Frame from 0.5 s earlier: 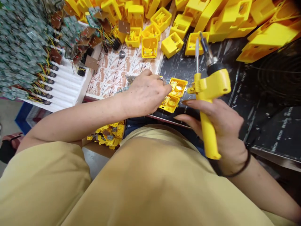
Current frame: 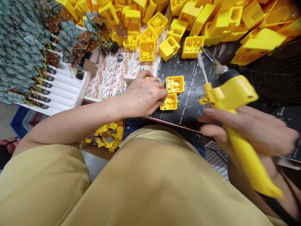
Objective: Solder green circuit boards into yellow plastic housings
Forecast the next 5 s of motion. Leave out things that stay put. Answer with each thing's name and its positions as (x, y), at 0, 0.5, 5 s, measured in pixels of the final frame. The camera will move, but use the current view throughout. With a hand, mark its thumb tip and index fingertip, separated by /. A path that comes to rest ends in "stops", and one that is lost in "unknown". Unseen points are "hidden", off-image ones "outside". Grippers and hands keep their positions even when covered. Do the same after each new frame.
yellow soldering gun: (213, 112) (221, 126) hidden
left hand: (160, 99)/(157, 102) (160, 100)/(158, 102) (147, 74)/(153, 63)

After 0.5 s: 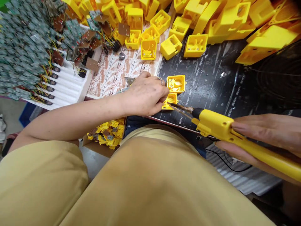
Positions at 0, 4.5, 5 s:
yellow soldering gun: (221, 127) hidden (276, 53)
yellow plastic housing: (171, 47) (171, 47) (176, 79)
yellow plastic housing: (160, 21) (160, 21) (160, 60)
left hand: (160, 100)/(159, 102) (148, 73)/(154, 62) (155, 86)/(164, 84)

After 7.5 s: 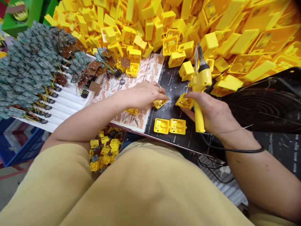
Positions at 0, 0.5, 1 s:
yellow soldering gun: (199, 85) (200, 91) (200, 97)
yellow plastic housing: (185, 101) (183, 107) (180, 113)
yellow plastic housing: (160, 102) (162, 109) (162, 109)
yellow plastic housing: hidden (139, 96) (152, 104)
left hand: (153, 104)/(167, 102) (141, 97)/(136, 86) (139, 113)/(139, 92)

